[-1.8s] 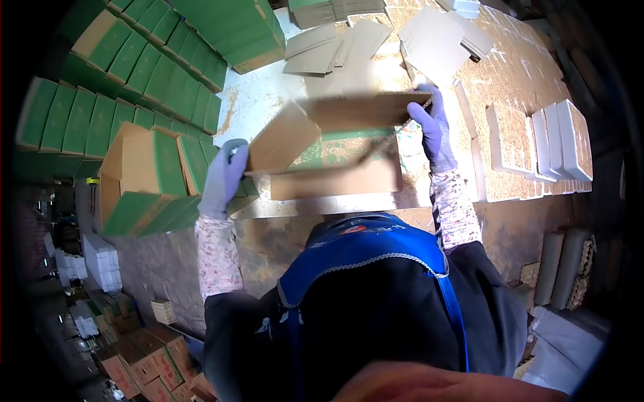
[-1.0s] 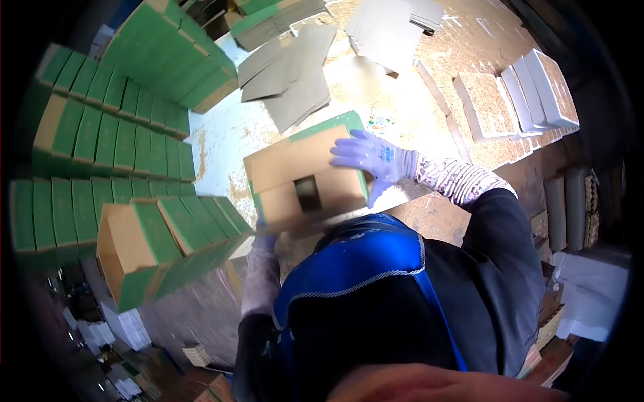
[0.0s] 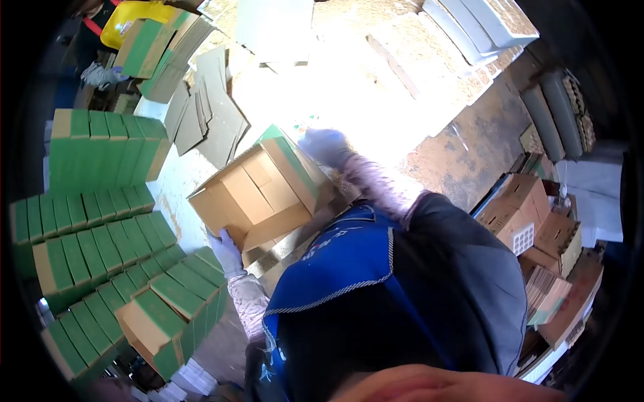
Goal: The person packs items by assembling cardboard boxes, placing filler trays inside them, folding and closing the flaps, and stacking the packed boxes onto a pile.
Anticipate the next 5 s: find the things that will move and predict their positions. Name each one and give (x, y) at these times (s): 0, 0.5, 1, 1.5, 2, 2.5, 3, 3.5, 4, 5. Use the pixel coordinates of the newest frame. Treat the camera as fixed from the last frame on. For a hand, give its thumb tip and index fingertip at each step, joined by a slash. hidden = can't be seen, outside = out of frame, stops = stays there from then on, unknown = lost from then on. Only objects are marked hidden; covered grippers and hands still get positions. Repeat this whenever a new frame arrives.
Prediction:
green and brown cardboard box: (257, 196) (254, 193) (249, 237) (234, 205) (239, 198) (217, 209) (219, 221) (242, 216) (251, 200) (147, 346)
white foam tray with filler: (413, 52) (402, 40) (250, 176) (237, 197) (237, 197) (237, 197) (237, 197) hidden hidden hidden
gray cardboard sheet: hidden hidden hidden hidden (203, 141) (209, 146) (148, 180) (244, 211) hidden hidden
small colorful card: hidden hidden hidden hidden (302, 111) (264, 203) (264, 203) hidden hidden hidden
left hand: (224, 230)/(213, 221) (221, 217)/(203, 201) (200, 217)/(206, 200) (247, 222)/(233, 204) (260, 235)/(261, 222) (212, 164)/(196, 149) (145, 211)/(148, 196) (269, 225)/(251, 193) (244, 218)/(235, 210) (182, 361)/(173, 365)
right hand: (304, 140)/(308, 135) (428, 52)/(453, 62) (280, 166)/(285, 120) (274, 136)/(272, 121) (301, 113)/(301, 107) (252, 186)/(238, 174) (228, 168)/(228, 123) (249, 195)/(218, 179) (263, 185)/(274, 160) (132, 329)/(127, 303)

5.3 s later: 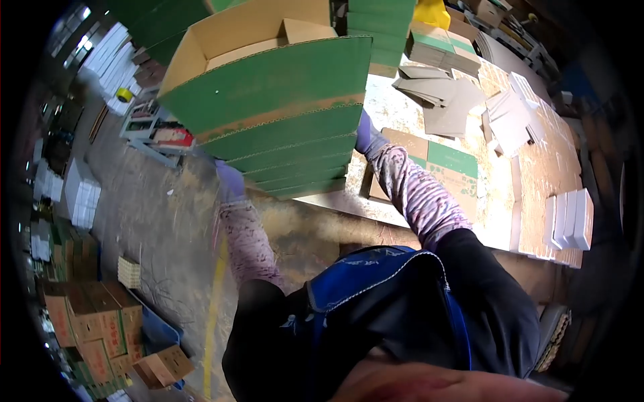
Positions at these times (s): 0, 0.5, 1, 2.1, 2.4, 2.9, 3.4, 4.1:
green and brown cardboard box: (431, 173) (431, 173) (486, 177) (464, 168) (447, 177) (461, 170) (457, 196) (462, 169)
white foam tray with filler: hidden hidden hidden hidden (542, 220) (534, 223) (502, 164) (480, 168)
left hand: (214, 149)/(220, 138) (323, 194)/(318, 187) (428, 163)/(415, 152) (404, 161)/(402, 145) (429, 162)/(419, 147) (446, 158)/(441, 139) (451, 144)/(452, 145) (463, 184)/(465, 169)
right hand: (336, 106)/(339, 87) (453, 185)/(456, 181) (527, 189)/(523, 189) (508, 173)/(514, 153) (502, 192)/(500, 191) (538, 244)/(540, 250) (519, 172)/(524, 164) (479, 175)/(478, 171)

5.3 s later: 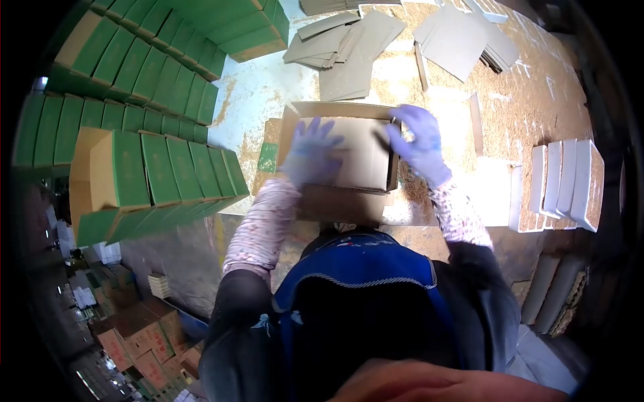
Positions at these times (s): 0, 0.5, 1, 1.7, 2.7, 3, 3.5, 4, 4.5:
green and brown cardboard box: (340, 151) (332, 153) (155, 74) (80, 155) (83, 182) stops
green and brown cardboard box: hidden hidden (245, 221) (245, 221) (306, 176) (307, 204) (300, 167) (325, 163) (346, 154)
left hand: (333, 161)/(336, 126) (305, 157)/(306, 145) (95, 242)/(86, 241) (101, 230)/(92, 225) (271, 192)/(254, 181) (234, 178)/(228, 167) (304, 197)/(302, 185) (272, 180)/(270, 164) (288, 158)/(282, 151)
right hand: (388, 128)/(391, 111) (352, 153)/(369, 139) (204, 52)/(221, 23) (69, 149)/(90, 127) (361, 217)/(373, 213) (416, 168)/(416, 173) (324, 137)/(336, 93) (374, 195)/(354, 157) (500, 153)/(510, 174)

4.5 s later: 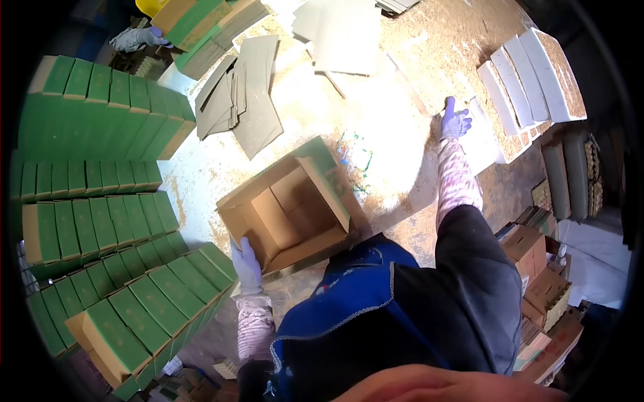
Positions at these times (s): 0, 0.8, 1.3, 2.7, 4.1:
green and brown cardboard box: (285, 216) (261, 305) (263, 310) (263, 310) (69, 304)
white foam tray with filler: (425, 85) (297, 222) (283, 215) (286, 266) hidden
left hand: (245, 240)/(239, 233) (240, 243)/(241, 222) (304, 242)/(288, 205) (257, 248)/(212, 230) (138, 400)/(133, 398)
right hand: (446, 99)/(468, 112) (349, 230)/(354, 170) (341, 160)/(343, 150) (268, 171)/(260, 143) (101, 213)/(86, 199)

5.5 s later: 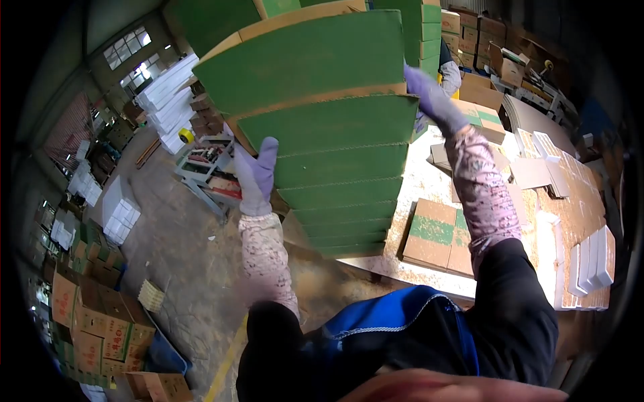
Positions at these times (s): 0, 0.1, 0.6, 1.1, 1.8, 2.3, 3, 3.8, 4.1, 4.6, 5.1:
green and brown cardboard box: (443, 237) (443, 237) (443, 237) (460, 238) (485, 222) (479, 232) (465, 242) (465, 240) (472, 235) (472, 243) (476, 231)
white foam tray with filler: hidden hidden hidden hidden hidden hidden (524, 208) (526, 245) (537, 239) (484, 227) (476, 237)
left hand: (265, 140)/(255, 119) (257, 142)/(258, 124) (338, 150)/(322, 139) (424, 246)/(404, 238) (467, 226)/(463, 223) (444, 211)/(442, 215) (454, 226)/(446, 226) (455, 226)/(443, 223) (459, 225)/(455, 214) (458, 221)/(453, 222) (480, 253)/(485, 233)
right hand: (393, 64)/(381, 54) (393, 79)/(384, 68) (413, 152)/(406, 140) (492, 262)/(502, 259) (501, 207)/(515, 184) (510, 262)/(504, 239) (524, 215)/(528, 230) (541, 255)/(538, 258) (557, 253)/(552, 250) (508, 209)/(514, 202) (508, 250)/(508, 245)

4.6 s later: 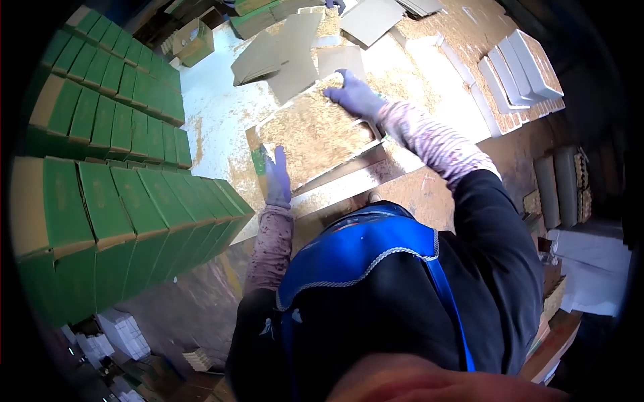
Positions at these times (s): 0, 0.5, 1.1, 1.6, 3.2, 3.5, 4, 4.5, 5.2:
green and brown cardboard box: (52, 221) (52, 221) (52, 221) (52, 221) (43, 236) (49, 215) (67, 217) stops
green and brown cardboard box: (320, 149) (319, 129) (322, 128) (328, 117) hidden (24, 220) stops
green and brown cardboard box: hidden hidden hidden hidden (202, 312) (202, 312) (306, 149) (333, 116) (311, 141)
white foam tray with filler: (314, 131) (327, 131) (326, 137) (326, 137) hidden hidden hidden hidden hidden
gray cardboard sheet: (340, 62) (340, 62) (343, 66) (309, 51) hidden hidden hidden hidden hidden
small colorful card: hidden (384, 107) (333, 112) (333, 112) hidden hidden hidden hidden hidden
left hand: (277, 149)/(281, 144) (341, 150)/(333, 121) (293, 133)/(274, 127) (316, 127)/(291, 100) (61, 319)/(55, 309) (60, 314)/(53, 298) (274, 195)/(259, 191) (242, 163)/(242, 163) (294, 145)/(276, 126)
right hand: (328, 91)/(338, 72) (385, 112)/(383, 105) (351, 71)/(367, 66) (345, 44)/(331, 29) unknown

